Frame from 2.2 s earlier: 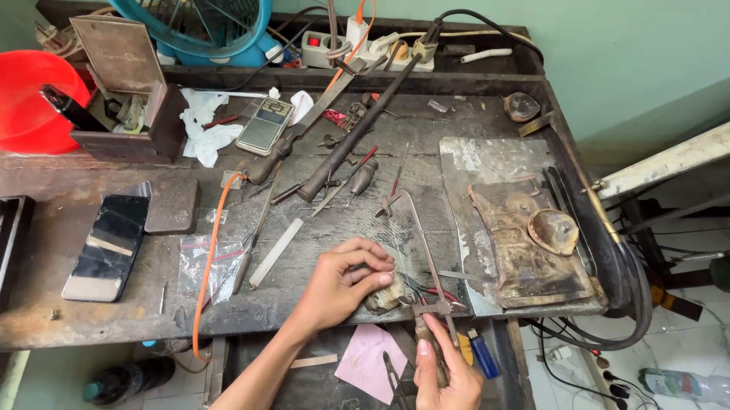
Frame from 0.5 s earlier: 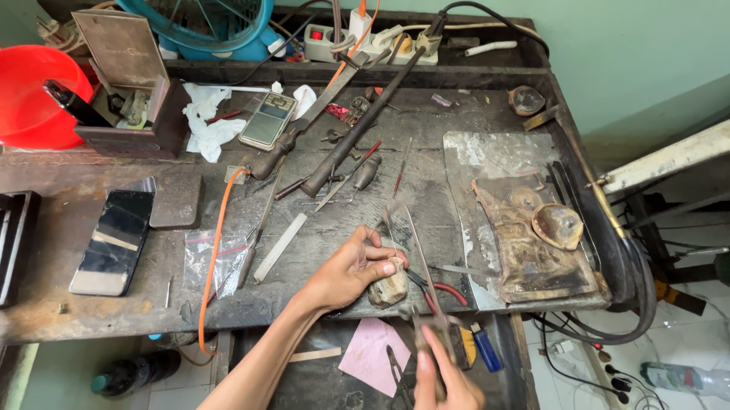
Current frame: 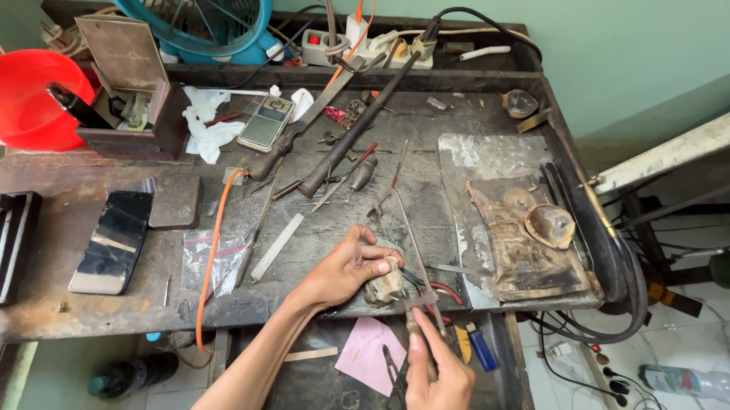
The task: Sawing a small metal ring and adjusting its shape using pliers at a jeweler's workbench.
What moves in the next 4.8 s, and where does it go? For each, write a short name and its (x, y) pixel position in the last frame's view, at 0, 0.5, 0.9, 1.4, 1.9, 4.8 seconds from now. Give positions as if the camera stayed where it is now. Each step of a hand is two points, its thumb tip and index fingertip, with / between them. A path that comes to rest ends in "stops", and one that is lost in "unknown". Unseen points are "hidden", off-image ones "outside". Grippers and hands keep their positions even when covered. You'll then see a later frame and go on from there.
jeweler's saw with wooden handle: (420, 296) (428, 296) (435, 296) (420, 292) (420, 301) (427, 335)

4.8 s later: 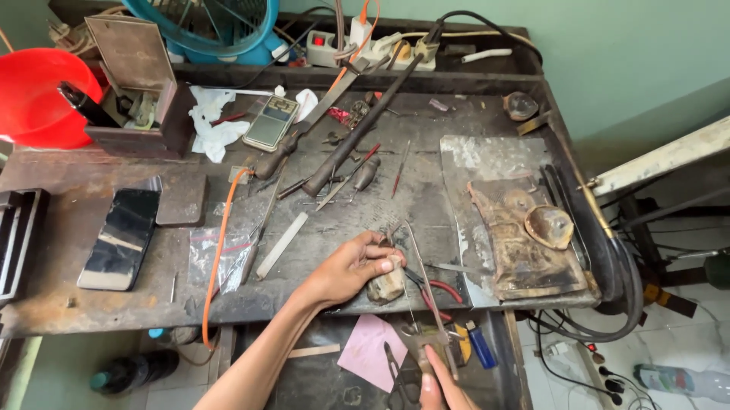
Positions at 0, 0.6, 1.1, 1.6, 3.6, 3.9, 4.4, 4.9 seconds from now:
jeweler's saw with wooden handle: (429, 333) (425, 294) (418, 292) (418, 294) hidden (425, 323) (416, 299) (429, 332)
right hand: (430, 365)/(427, 341) (423, 333)/(424, 308) (414, 328)/(417, 303) (417, 333)/(416, 308) unknown

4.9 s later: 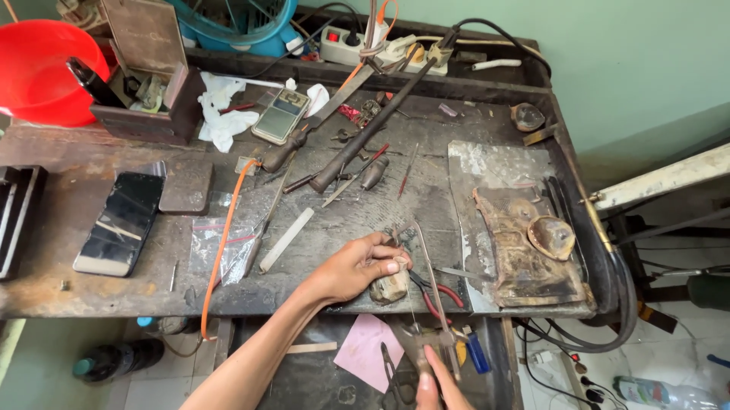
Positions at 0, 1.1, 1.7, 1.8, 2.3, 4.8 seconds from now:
jeweler's saw with wooden handle: (431, 333) (427, 298) (427, 308) (421, 298) (425, 311) hidden
right hand: (418, 349)/(422, 320) (421, 332)/(419, 311) (420, 340)/(420, 315) (416, 340)/(417, 314) (416, 334)/(419, 309) unknown

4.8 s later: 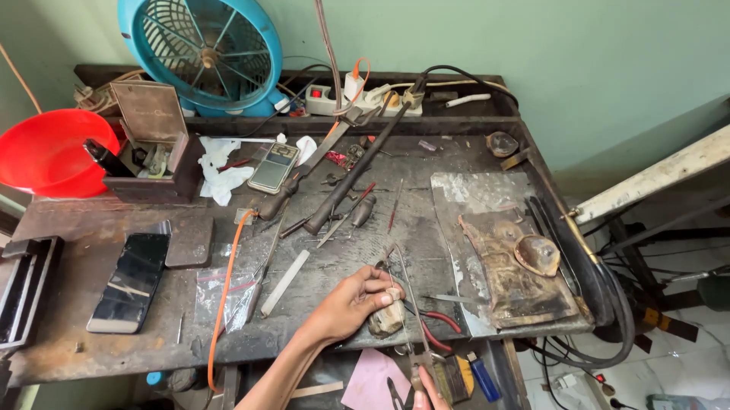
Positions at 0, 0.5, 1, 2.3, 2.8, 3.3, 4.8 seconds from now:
jeweler's saw with wooden handle: hidden hidden (462, 339) (423, 246) stops
small metal ring: (394, 293) (390, 293) hidden (340, 324) (340, 324) (340, 324) (416, 315)
red-handled pliers: (431, 321) (431, 321) (431, 321) (431, 321) (431, 321) (427, 322) (424, 343)
left hand: (391, 296)/(391, 288) (393, 301)/(387, 293) (377, 297)/(387, 300) (388, 399)/(363, 403) outside (366, 363)/(361, 334) (417, 329)/(418, 290)

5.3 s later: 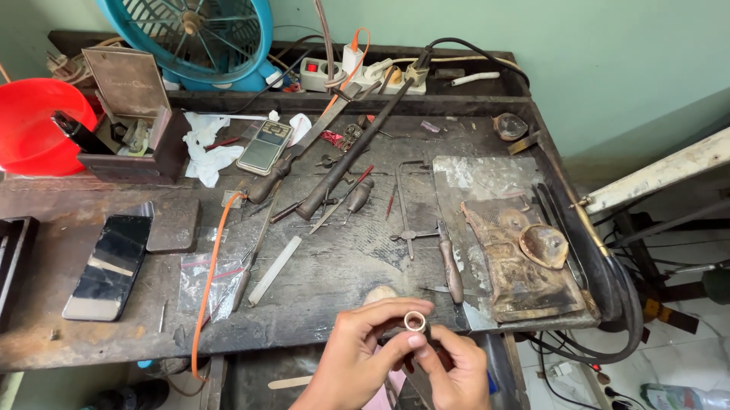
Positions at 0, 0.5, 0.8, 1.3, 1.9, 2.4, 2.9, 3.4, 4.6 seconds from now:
small metal ring: (414, 321) (414, 319) (415, 313) (418, 305) (417, 303) (425, 311) (413, 299) stops
left hand: (422, 336)/(430, 311) (417, 330)/(432, 313) (433, 336)/(438, 309) (435, 317)/(440, 303) (437, 318)/(439, 302) (435, 323)/(442, 307) (429, 308)/(434, 304) stops
right hand: (416, 343)/(407, 338) (419, 340)/(408, 338) (422, 335)/(406, 335) (423, 328)/(406, 322) (426, 326)/(409, 322) (431, 332)/(414, 333) (420, 320)/(409, 309) (421, 319)/(408, 320) (420, 321)/(408, 322)

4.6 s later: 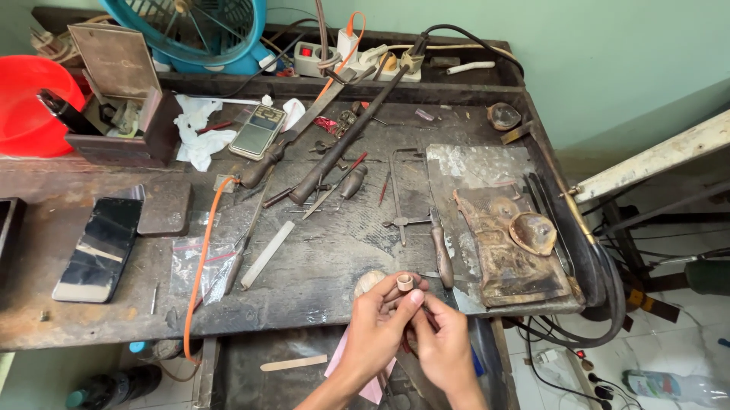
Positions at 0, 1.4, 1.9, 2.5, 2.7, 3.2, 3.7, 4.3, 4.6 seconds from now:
small metal ring: (405, 281) (398, 293) (400, 292) (399, 298) (399, 298) (401, 299) (400, 301) (343, 304) (335, 304)
red-handled pliers: hidden (414, 318) (414, 321) (415, 324) (414, 324) (420, 333) (419, 335) (419, 296) (413, 300)
left hand: (418, 293)/(424, 287) (402, 303)/(407, 285) (406, 309)/(395, 289) (408, 308)/(420, 299) (408, 309)/(419, 302) (416, 312)/(420, 304) (416, 316)/(418, 307) (361, 311)/(348, 294) (352, 307)/(343, 295)
right hand: (411, 305)/(399, 305) (409, 319)/(400, 325) (409, 328)/(397, 328) (408, 326)/(398, 333) (408, 327)/(396, 324) (413, 327)/(409, 313) (412, 328)/(410, 323) (418, 309)/(415, 275) (406, 297)/(408, 278)

